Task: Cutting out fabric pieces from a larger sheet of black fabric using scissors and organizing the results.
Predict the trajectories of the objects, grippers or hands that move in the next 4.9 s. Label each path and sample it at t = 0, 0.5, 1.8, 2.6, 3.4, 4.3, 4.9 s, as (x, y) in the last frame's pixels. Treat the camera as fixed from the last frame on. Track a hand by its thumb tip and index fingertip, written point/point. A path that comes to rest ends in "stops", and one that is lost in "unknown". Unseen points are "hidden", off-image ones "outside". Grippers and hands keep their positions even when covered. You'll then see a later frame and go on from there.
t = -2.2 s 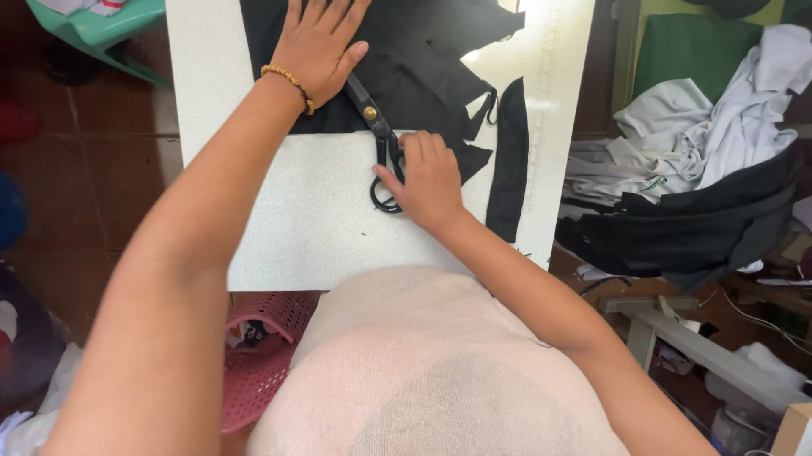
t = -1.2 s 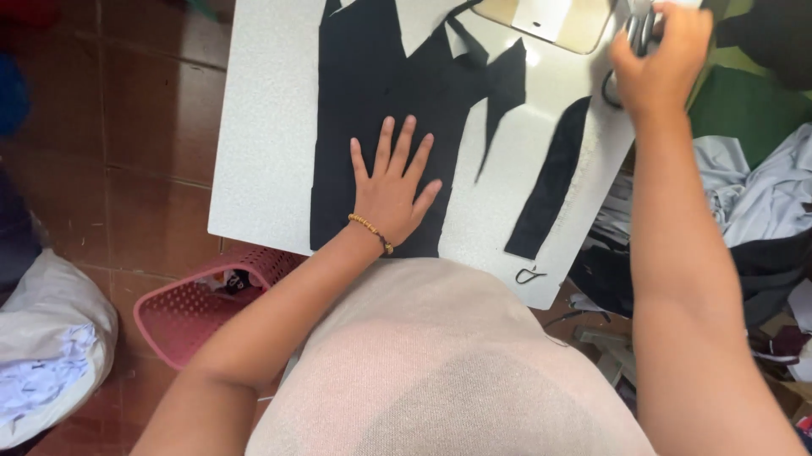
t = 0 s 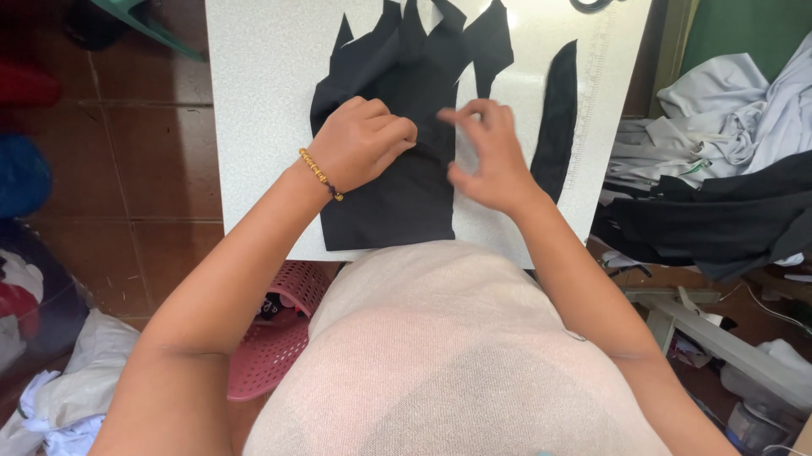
large black fabric sheet: (393, 139) (390, 129) (387, 121) (380, 111) (372, 117) (387, 121) (396, 124)
left hand: (411, 139)/(404, 140) (351, 140)/(352, 139) (321, 92)/(334, 37) (314, 53)/(318, 36) (419, 118)/(413, 69) unknown
right hand: (451, 160)/(445, 114) (447, 158)/(440, 150) (441, 64)/(453, 68) (444, 41)/(454, 35) (413, 174)/(406, 145) (443, 232)/(432, 209) (408, 203)/(426, 149)

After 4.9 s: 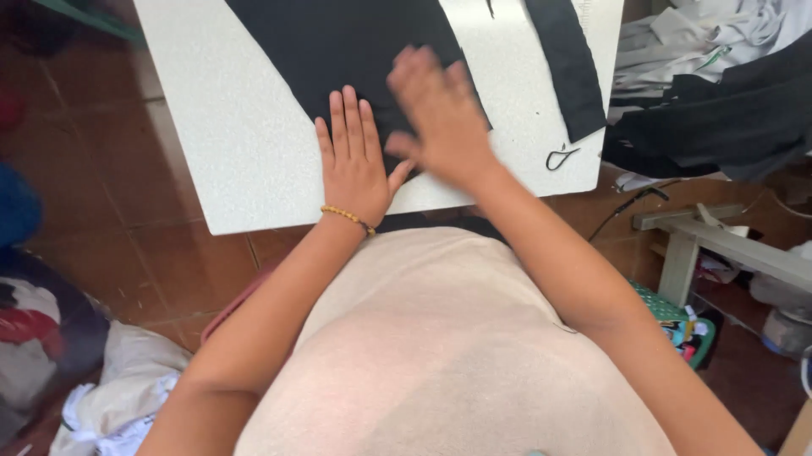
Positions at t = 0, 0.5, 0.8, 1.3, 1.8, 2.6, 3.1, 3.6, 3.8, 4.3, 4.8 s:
large black tailor's scissors: hidden hidden hidden hidden hidden hidden hidden outside (638, 36) (516, 80) (522, 81)
curved black fabric strip: (567, 57) (547, 3) (599, 61) (478, 116) (447, 75) (454, 84) stops
left hand: (419, 157)/(368, 103) (408, 169)/(366, 106) (454, 128)/(460, 57) (465, 67)/(485, 96) outside (468, 108)/(425, 12) (462, 102)/(416, 7) (461, 93)/(432, 0) (477, 129)/(458, 48) (482, 133)/(462, 60) (490, 147)/(462, 60)
right hand: (395, 142)/(405, 75) (547, 9)/outside (602, 101)/(618, 106) (482, 125)/(487, 88) (476, 138)/(478, 142) (538, 53)/(545, 67) unknown

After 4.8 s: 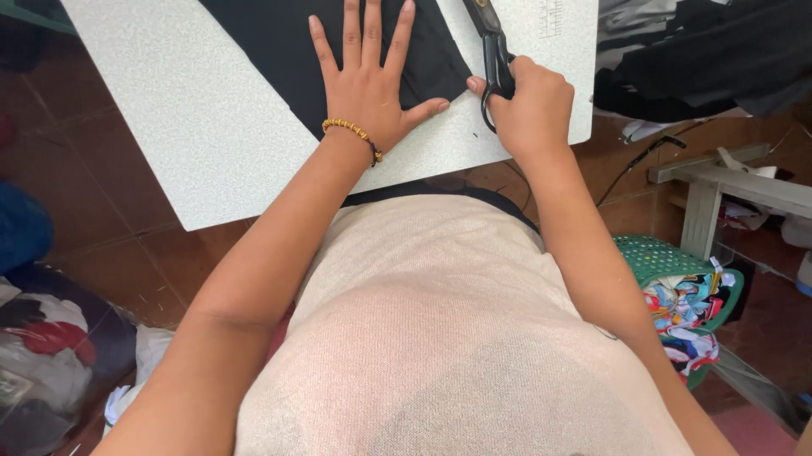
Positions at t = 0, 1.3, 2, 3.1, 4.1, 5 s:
large black tailor's scissors: (486, 19) (490, 161) (469, 113) (454, 59) (424, 34) outside
left hand: (455, 100)/(411, 2) (453, 121)/(406, 25) (426, 84)/(394, 11) (403, 52)/outside (399, 69)/outside (402, 73)/outside
right hand: (471, 77)/(516, 101) (484, 217)/(500, 227) (463, 172)/(488, 199) (461, 121)/(499, 152) (426, 105)/(466, 130) (403, 70)/(454, 97)

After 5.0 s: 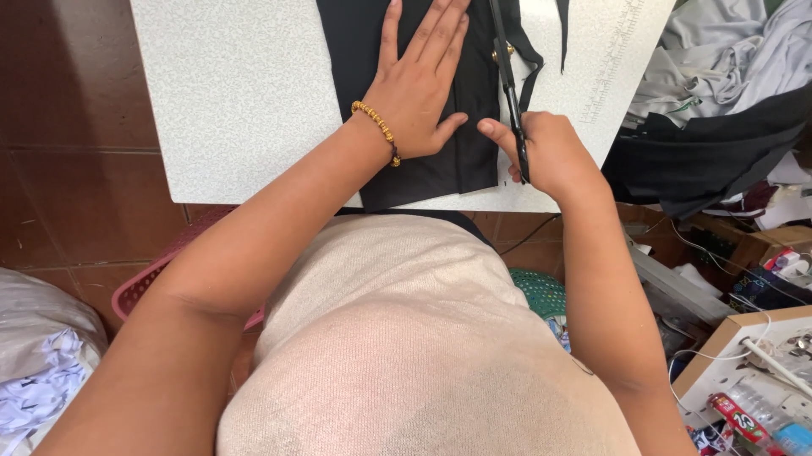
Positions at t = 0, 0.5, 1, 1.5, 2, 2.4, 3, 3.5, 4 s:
large black tailor's scissors: (502, 53) (520, 29) (514, 137) (532, 159) (511, 187) (508, 185) (511, 185) (511, 190) (511, 202)
large black fabric sheet: (387, 70) (386, 68) (332, 83) (331, 96) (400, 74) (386, 102) (424, 136) (400, 156) (400, 156)
curved black fabric strip: (476, 89) (466, 94) (393, 99) (405, 89) (391, 67) (365, 85) (408, 90) (378, 104) (378, 104)
left hand: (469, 117)/(465, 18) (458, 122)/(464, 20) (367, 110)/(437, 41) (462, 137)/(437, 59) (405, 108)/(368, 57) (237, 71)/(230, 74) (366, 58)/(317, 36) (348, 67)/(271, 41) (389, 70)/(261, 33)
right hand: (482, 121)/(515, 159) (481, 81)/(525, 129) (499, 198)/(551, 239) (514, 210)/(573, 276) (499, 244)/(542, 280) (498, 239)/(551, 281) (493, 240)/(540, 280) (501, 247)/(533, 280) (516, 257)/(539, 283)

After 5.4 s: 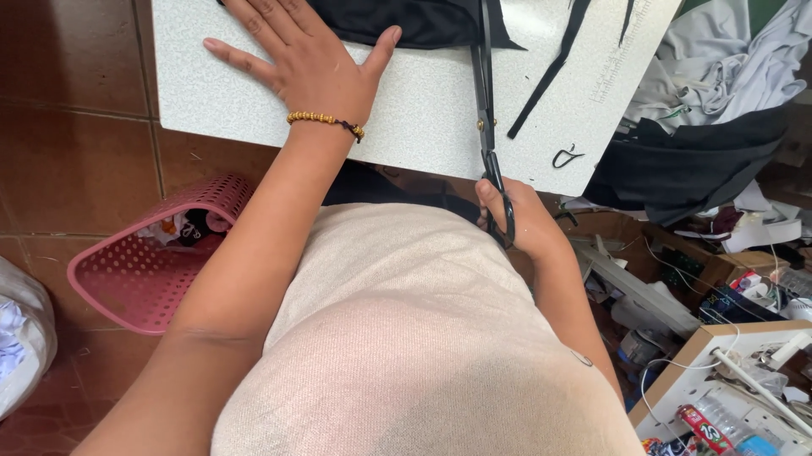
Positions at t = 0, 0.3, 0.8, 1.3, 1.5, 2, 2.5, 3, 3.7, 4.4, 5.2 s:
large black tailor's scissors: (486, 125) (492, 124) (506, 130) (506, 102) (512, 100) (530, 84) (530, 51) (498, 47) (439, 47) (396, 27) (497, 97)
left hand: (402, 25)/outside (401, 27)/outside (396, 35)/outside (396, 39)/outside (395, 39)/outside (392, 38)/outside (392, 38)/outside (391, 38)/outside (384, 43)/outside (385, 46)/outside (355, 17)/outside
right hand: (477, 179)/(484, 212) (482, 179)/(495, 216) (502, 189)/(535, 211) (514, 166)/(542, 183) (520, 164)/(559, 175) (546, 149)/(608, 135) (570, 109)/(617, 92) (530, 109)/(596, 87) (465, 111)/(523, 109) (429, 97)/(489, 93) (505, 151)/(550, 137)

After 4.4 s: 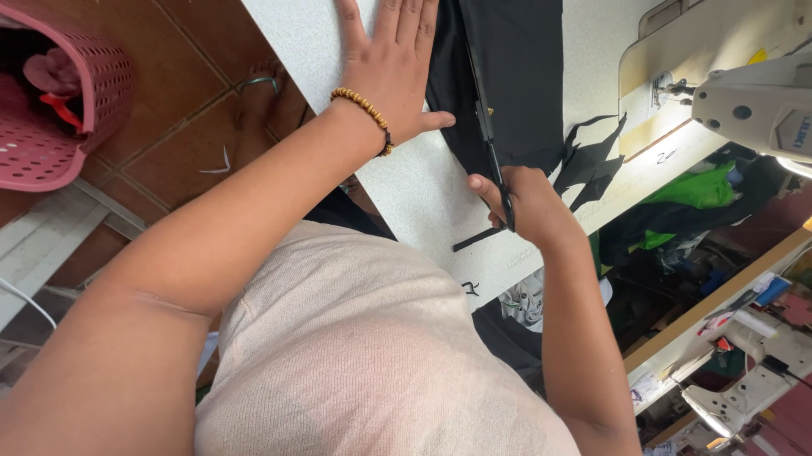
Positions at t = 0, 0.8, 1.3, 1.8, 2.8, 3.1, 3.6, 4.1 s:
large black tailor's scissors: (485, 114) (485, 213) (413, 174) (415, 138) stops
large black fabric sheet: (520, 70) (520, 70) (557, 25) (596, 30) (601, 49) (606, 71) (656, 118) (656, 118)
curved black fabric strip: (450, 76) (450, 76) (495, 97) (544, 116) (569, 130) (599, 180) (585, 210) (616, 190)
curved black fabric strip: hidden (472, 73) (503, 98) (542, 119) (579, 132) (610, 183) (627, 219) (627, 219)
left hand: (456, 115)/outside (483, 82)/outside (518, 104)/(569, 78) (575, 70)/(617, 41) (599, 54)/(609, 16) (556, 101)/(599, 36) (579, 154)/(567, 162) (620, 140)/(613, 148)
right hand: (466, 175)/(497, 208) (460, 253)/(492, 267) (411, 232)/(445, 229) (451, 214)/(454, 222) (531, 144)/(557, 127) (596, 190)/(621, 178) (549, 228)/(552, 239) (585, 217)/(600, 230)

